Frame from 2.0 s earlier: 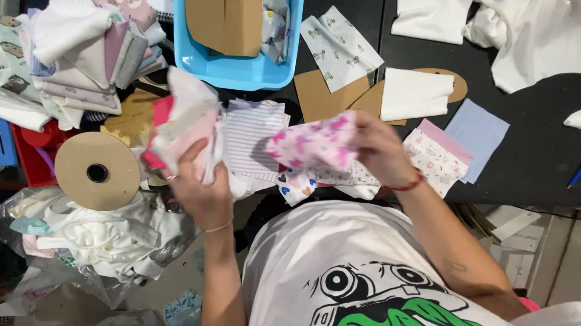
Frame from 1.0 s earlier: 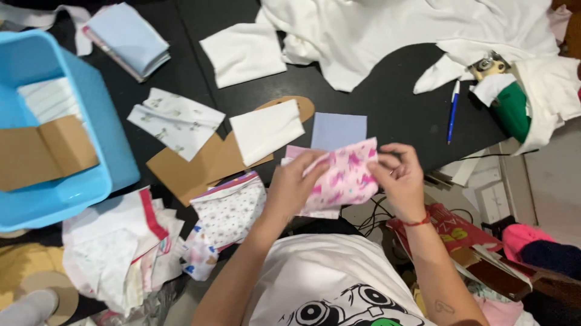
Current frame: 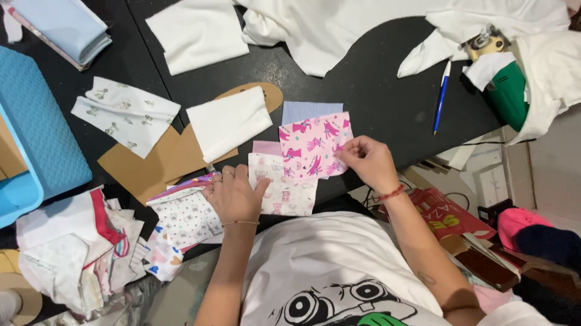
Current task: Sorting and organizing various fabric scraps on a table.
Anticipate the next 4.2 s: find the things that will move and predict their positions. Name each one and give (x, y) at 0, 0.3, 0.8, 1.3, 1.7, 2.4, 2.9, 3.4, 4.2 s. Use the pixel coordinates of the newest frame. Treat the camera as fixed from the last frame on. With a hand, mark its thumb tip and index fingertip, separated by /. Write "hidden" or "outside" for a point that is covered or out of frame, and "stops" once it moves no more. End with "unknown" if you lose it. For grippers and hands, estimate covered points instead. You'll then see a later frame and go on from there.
pink unicorn-print fabric piece: (316, 147) (321, 147) (317, 147) (300, 155) (303, 134) stops
white fabric piece with pink teddy print: (283, 187) (283, 187) (281, 188) (237, 201) (307, 184) (307, 185) (309, 193) (310, 182) (325, 160)
plain mauve fabric piece: (266, 148) (266, 148) (268, 150) (241, 151) (304, 148) stops
left hand: (264, 182)/(245, 179) (267, 184)/(246, 179) (272, 189)/(252, 189) (237, 198)/(224, 183) (290, 191)/(280, 170) (289, 210)/(279, 214) (310, 222)/(307, 202) (284, 162)/(274, 158) (90, 271)/(57, 276)
right hand: (338, 156)/(343, 151) (353, 149)/(359, 140) (352, 153)/(359, 131) (314, 169)/(311, 151) (321, 173)/(321, 161) (341, 187)/(351, 180) (342, 195)/(328, 192) (332, 167)/(331, 155) (162, 274)/(165, 265)

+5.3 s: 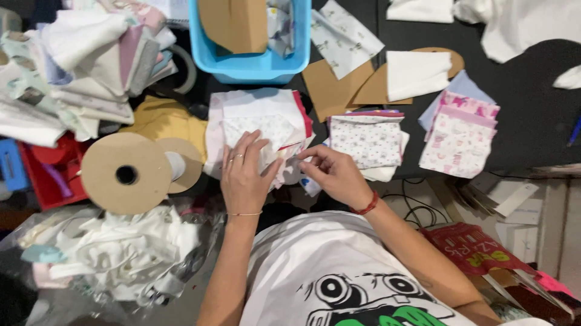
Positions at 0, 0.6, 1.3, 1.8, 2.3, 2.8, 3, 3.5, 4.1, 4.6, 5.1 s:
white fabric piece with gray star print: (257, 138) (373, 173) (456, 147) (455, 147) (466, 139) (491, 140) (498, 135) outside (477, 128) (491, 124) (463, 132)
left hand: (281, 159)/(268, 143) (369, 166)/(371, 158) (432, 141)/(435, 128) (428, 173)/(429, 166) (443, 156)/(441, 151) (462, 145)/(486, 132) (461, 130)/(470, 120) (544, 159)/(544, 141) (449, 119)/(445, 111) (443, 127)/(455, 128) (348, 155)/(353, 156)
right hand: (304, 166)/(299, 156) (356, 174)/(351, 148) (475, 156)/(476, 152) (465, 181)/(469, 177) (469, 174)/(474, 170) (504, 149)/(504, 143) (518, 144)/(519, 136) outside (482, 132)/(488, 125) (489, 159)/(486, 161) (472, 159)/(475, 163)

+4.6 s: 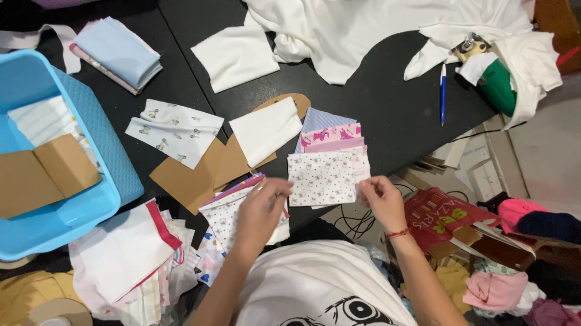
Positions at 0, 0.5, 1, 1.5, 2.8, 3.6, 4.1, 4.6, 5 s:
white fabric piece with gray star print: (322, 178) (312, 186) (240, 207) (235, 221) (215, 209) stops
pale pink dotted fabric piece: (123, 252) (123, 252) (123, 252) (123, 252) (122, 249) (117, 250) (116, 250) (104, 277) (205, 241)
left hand: (284, 197)/(290, 198) (188, 280)/(193, 280) (138, 281)/(129, 278) (127, 270)/(128, 266) (148, 276)/(141, 278) (128, 278)/(129, 275) (128, 282)/(118, 273) (59, 305)/(53, 302) (138, 282)/(119, 277)
right hand: (362, 184)/(362, 185) (341, 196)/(345, 199) (276, 218)/(279, 203) (249, 230)/(252, 217) (159, 267)/(154, 258) (139, 274)/(146, 271) (140, 268)/(141, 267) (111, 281)/(101, 288) (248, 245)/(262, 207)

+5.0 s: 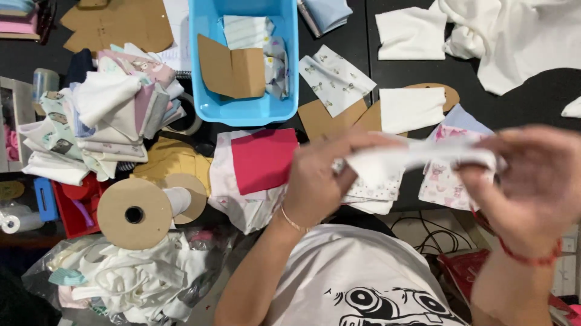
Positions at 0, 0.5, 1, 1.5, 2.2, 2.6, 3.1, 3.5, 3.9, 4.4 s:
white fabric piece with pink teddy print: (447, 186) (447, 186) (447, 186) (469, 178) (402, 132) (422, 165) (422, 165) (423, 169) (425, 174) (435, 174)
plain mauve fabric piece: (466, 152) (466, 152) (461, 149) (460, 158) (389, 171) (397, 139) (381, 162) (374, 165) (378, 162) (372, 165)
pale pink dotted fabric piece: (413, 156) (377, 175) (369, 167) (365, 170) (339, 178) (346, 203) (339, 196) (334, 182) (344, 157) (341, 155)
left hand: (376, 156)/(388, 139) (362, 199)/(373, 188) (361, 163)/(349, 149) (365, 184)/(343, 188) (343, 180)/(348, 177) (346, 183)/(347, 179) (350, 192)/(346, 182) (345, 186)/(345, 183) (368, 180)/(365, 183) (363, 182)/(359, 184)
right hand: (465, 170)/(514, 136) (422, 186)/(417, 183) (481, 157)/(489, 144) (474, 170)/(486, 166) (403, 190)/(402, 188) (416, 156)/(405, 159) (387, 180)/(386, 174) (385, 185)/(384, 184) (380, 189)/(382, 169) (394, 156)/(391, 151)

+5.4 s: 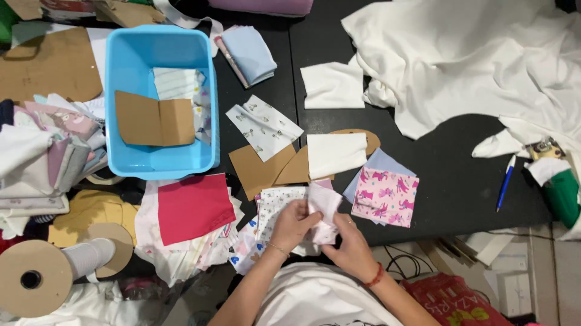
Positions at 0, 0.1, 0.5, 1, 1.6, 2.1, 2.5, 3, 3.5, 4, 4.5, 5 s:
white fabric piece with pink teddy print: (324, 235) (338, 232) hidden hidden hidden hidden hidden hidden hidden hidden hidden hidden
plain mauve fabric piece: (325, 186) (332, 181) (349, 154) (303, 118) (266, 34) (264, 33) (263, 36) (278, 41) (278, 41) hidden hidden hidden
pale pink dotted fabric piece: (323, 208) (332, 206) (334, 179) (289, 134) (248, 39) (248, 42) (246, 45) (253, 64) stops
red fabric square: (194, 208) (194, 208) (194, 208) (194, 208) (194, 208) (194, 208) (194, 208) (194, 208) (194, 208) (178, 212) (233, 203) (245, 231)
light pink fabric piece with faint print: (148, 220) (148, 220) (148, 220) (148, 220) (148, 220) (148, 220) (148, 220) (148, 220) (148, 220) (148, 220) (154, 218) (145, 208)
thin white fabric sliver: hidden hidden hidden hidden hidden hidden (239, 160) outside hidden hidden hidden hidden
left hand: (320, 214)/(313, 209) (331, 212)/(325, 208) (329, 166)/(324, 165) (295, 134)/(276, 130) (262, 120)/(269, 121) (247, 76)/(245, 83) (267, 148)/(269, 152) outside (153, 273)/(146, 275) (158, 267)/(151, 257) (177, 253)/(156, 239) (124, 244)/(129, 243)
right hand: (325, 242)/(322, 211) (332, 235)/(336, 201) (335, 209)/(350, 156) (304, 157)/(298, 135) (264, 50)/(267, 51) (264, 52)/(265, 51) (265, 53)/(268, 43) (306, 129)/(309, 117) (184, 243)/(170, 233) (182, 239)/(176, 236) (248, 194)/(250, 188) (259, 218)/(261, 202)

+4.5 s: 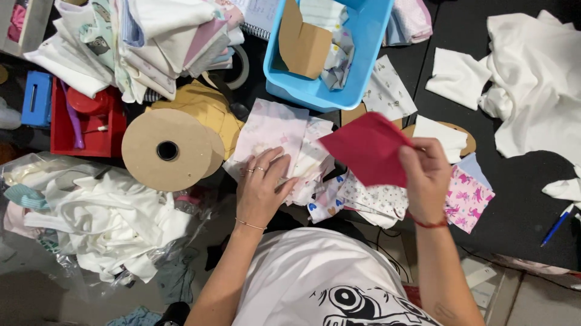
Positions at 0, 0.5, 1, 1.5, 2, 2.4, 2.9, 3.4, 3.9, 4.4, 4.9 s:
red fabric square: (370, 149) (369, 180) (402, 172) stops
cream striped fabric piece: (282, 192) (282, 192) (299, 174) (296, 173) (288, 165) (291, 173) (344, 158) (468, 105) (406, 99) stops
light pink fabric piece with faint print: (270, 138) (264, 125) (275, 134) (280, 135) (279, 131) (290, 144) (288, 139) (284, 139) (289, 139) (325, 174) (308, 177)
left hand: (295, 178)/(287, 157) (257, 150)/(258, 151) (289, 162)/(290, 160) (288, 156)/(295, 155) (258, 146)/(263, 144) (273, 153)/(274, 150) (256, 152)/(267, 149) (260, 148)/(268, 145) (272, 147)/(284, 150) (315, 153)/(329, 157) (291, 177)/(292, 165)
right hand: (404, 145)/(406, 140) (387, 172)/(393, 158) (322, 168)/(326, 148) (317, 162)/(323, 160) (320, 165)/(324, 164) (313, 163)/(317, 159) (357, 158)/(359, 150) (472, 102)/(477, 111) (365, 157)/(359, 158) (358, 182)/(363, 132) (339, 169)/(343, 157)

